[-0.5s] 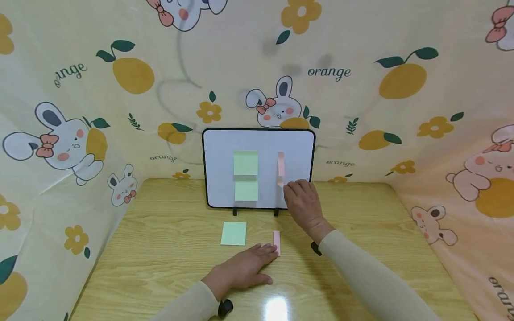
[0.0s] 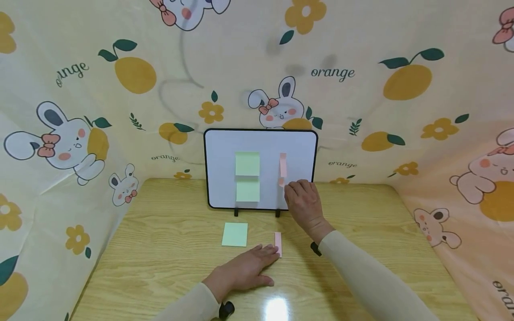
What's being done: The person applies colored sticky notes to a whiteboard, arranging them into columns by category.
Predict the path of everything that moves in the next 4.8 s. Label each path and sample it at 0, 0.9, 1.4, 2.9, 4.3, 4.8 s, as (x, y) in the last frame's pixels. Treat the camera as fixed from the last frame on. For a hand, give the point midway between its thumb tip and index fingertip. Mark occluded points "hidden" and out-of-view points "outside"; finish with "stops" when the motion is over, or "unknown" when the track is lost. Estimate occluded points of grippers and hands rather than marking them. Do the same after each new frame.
narrow pink sticky note: (282, 185) (282, 227) (282, 227) (279, 226) (283, 185) (283, 185)
right hand: (292, 188) (289, 196) (293, 217) (291, 227) (294, 195) (291, 194)

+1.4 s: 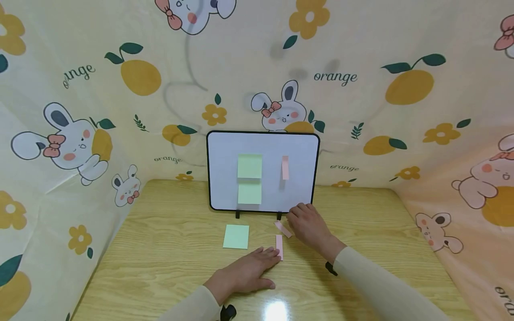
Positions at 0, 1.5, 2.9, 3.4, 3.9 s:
narrow pink sticky note: (284, 229) (280, 228) (285, 188) stops
right hand: (295, 220) (292, 230) (295, 197) (293, 197) (289, 200)

